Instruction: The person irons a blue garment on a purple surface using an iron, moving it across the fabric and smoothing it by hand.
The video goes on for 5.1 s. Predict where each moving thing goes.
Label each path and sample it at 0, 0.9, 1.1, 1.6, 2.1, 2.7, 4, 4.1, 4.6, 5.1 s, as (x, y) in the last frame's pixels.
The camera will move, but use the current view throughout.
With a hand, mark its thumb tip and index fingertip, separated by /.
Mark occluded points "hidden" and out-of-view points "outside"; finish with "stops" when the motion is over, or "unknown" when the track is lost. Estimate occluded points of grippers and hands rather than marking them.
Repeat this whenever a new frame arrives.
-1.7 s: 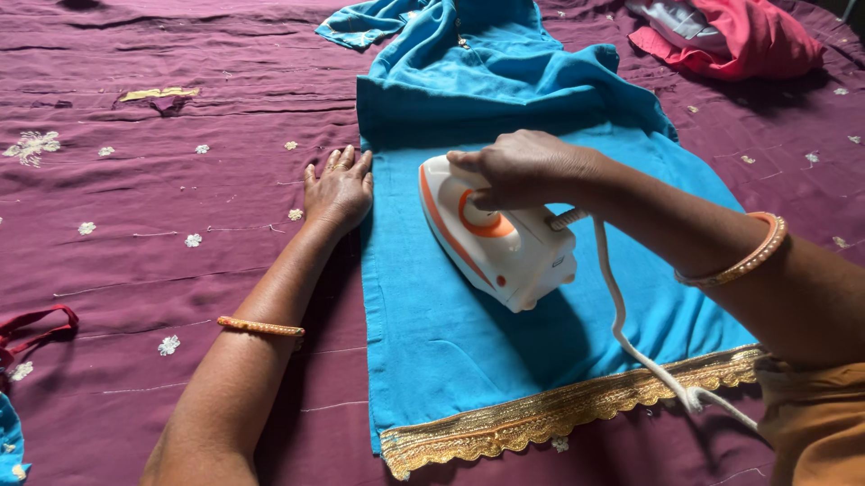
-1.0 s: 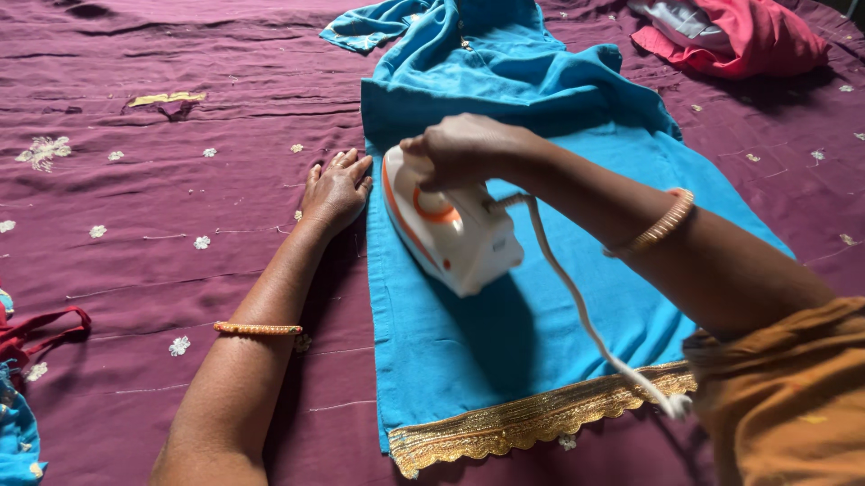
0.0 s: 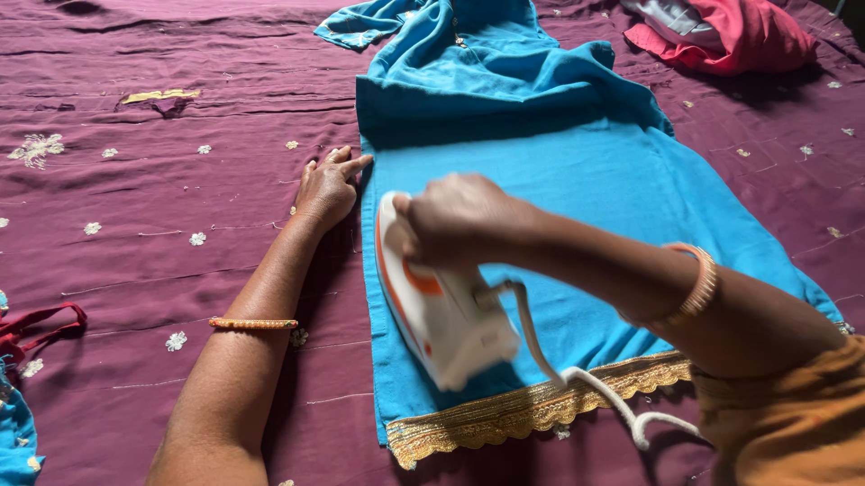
white and orange clothes iron: (443, 290) (439, 290) (485, 300) (489, 346) (616, 327) (507, 358) (515, 325) (507, 320) (503, 271) (523, 328)
left hand: (343, 179)/(370, 154) (335, 183)/(367, 157) (345, 180)/(366, 158) (431, 203)/(417, 171) (414, 209)/(397, 183) (406, 210)/(393, 184) (357, 201)/(374, 173) (354, 201)/(374, 173) (354, 201)/(374, 173) (347, 181)/(355, 160)
right hand: (412, 251)/(413, 218) (422, 267)/(375, 216) (478, 301)/(403, 261) (490, 354)/(418, 317) (609, 339)/(546, 304) (504, 366)/(432, 335) (507, 331)/(453, 300) (504, 328)/(447, 299) (484, 247)/(444, 224) (526, 338)/(514, 292)

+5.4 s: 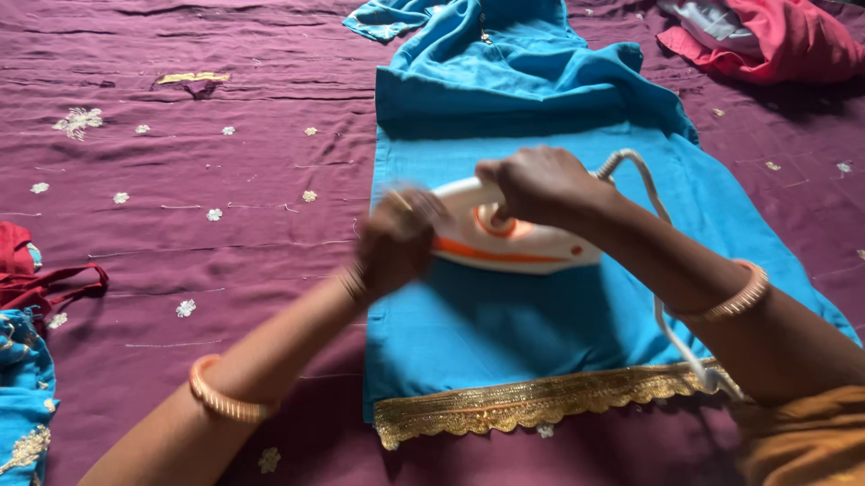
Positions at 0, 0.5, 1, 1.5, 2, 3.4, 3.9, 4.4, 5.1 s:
white and orange clothes iron: (507, 229) (474, 146) (528, 143) (521, 161) (539, 277) (493, 220) (520, 329) (546, 208) (487, 178)
left hand: (425, 224)/(435, 210) (507, 363)/(524, 308) (401, 235)/(411, 216) (376, 205)/(381, 185) (376, 203)/(381, 182) (379, 204)/(379, 182) (435, 239)/(428, 201) (420, 231)/(406, 196) (379, 195)/(380, 173)
right hand: (495, 221)/(486, 187) (470, 147)/(467, 109) (530, 143)/(528, 108) (526, 163)/(511, 125) (543, 272)/(526, 237) (502, 222)/(480, 185) (532, 316)/(508, 290) (549, 197)/(544, 168) (466, 164)/(440, 107)

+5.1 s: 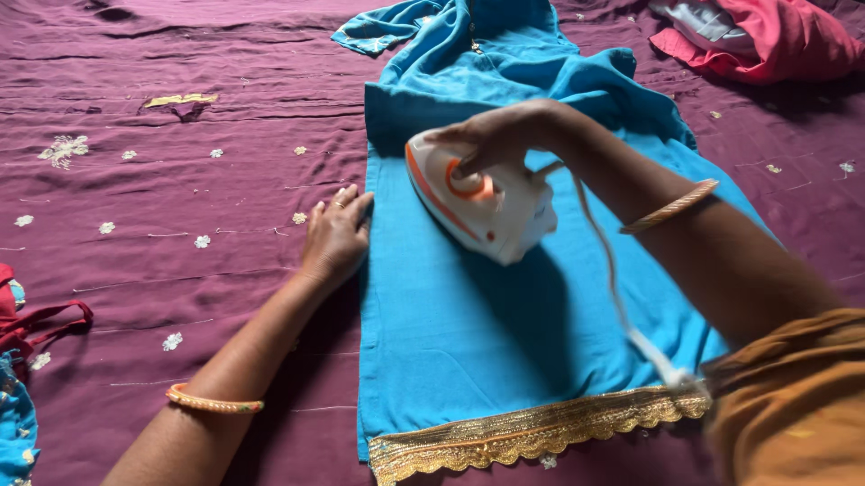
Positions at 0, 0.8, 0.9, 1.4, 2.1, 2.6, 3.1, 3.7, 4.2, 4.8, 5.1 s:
white and orange clothes iron: (480, 194) (421, 237) (423, 268) (422, 251) (426, 305) (476, 213) (595, 237) (488, 167) (521, 151) (493, 140) (483, 165)
left hand: (369, 214)/(370, 191) (366, 214)/(366, 191) (361, 209)/(366, 187) (356, 207)/(364, 187) (349, 206)/(360, 184) (424, 248)/(403, 211) (417, 243)/(398, 209) (418, 242)/(399, 211) (415, 243)/(396, 214) (395, 230)/(391, 207) (357, 216)/(366, 189)
right hand: (457, 181)/(428, 123) (394, 174)/(391, 142) (394, 205)/(389, 167) (397, 188)/(399, 154) (405, 240)/(403, 196) (463, 148)/(462, 123) (585, 183)/(558, 170) (478, 137)/(446, 128) (516, 137)/(482, 115) (483, 116)/(464, 109) (469, 146)/(448, 137)

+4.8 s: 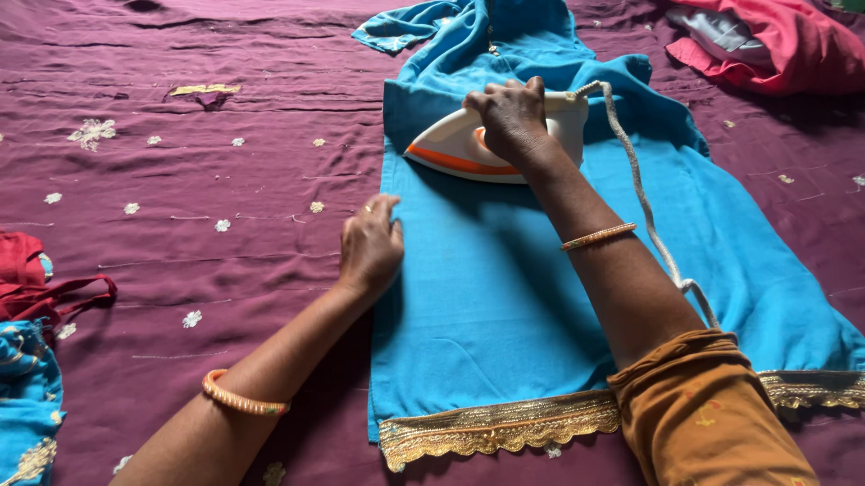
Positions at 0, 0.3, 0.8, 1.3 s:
white and orange clothes iron: (496, 140) (485, 164) (483, 161) (429, 242)
left hand: (396, 224)/(394, 202) (360, 209)/(371, 183) (363, 209)/(372, 193) (444, 179)/(422, 168)
right hand: (487, 117)/(469, 109) (472, 145)/(452, 135) (474, 133)/(445, 103) (503, 190)/(501, 161)

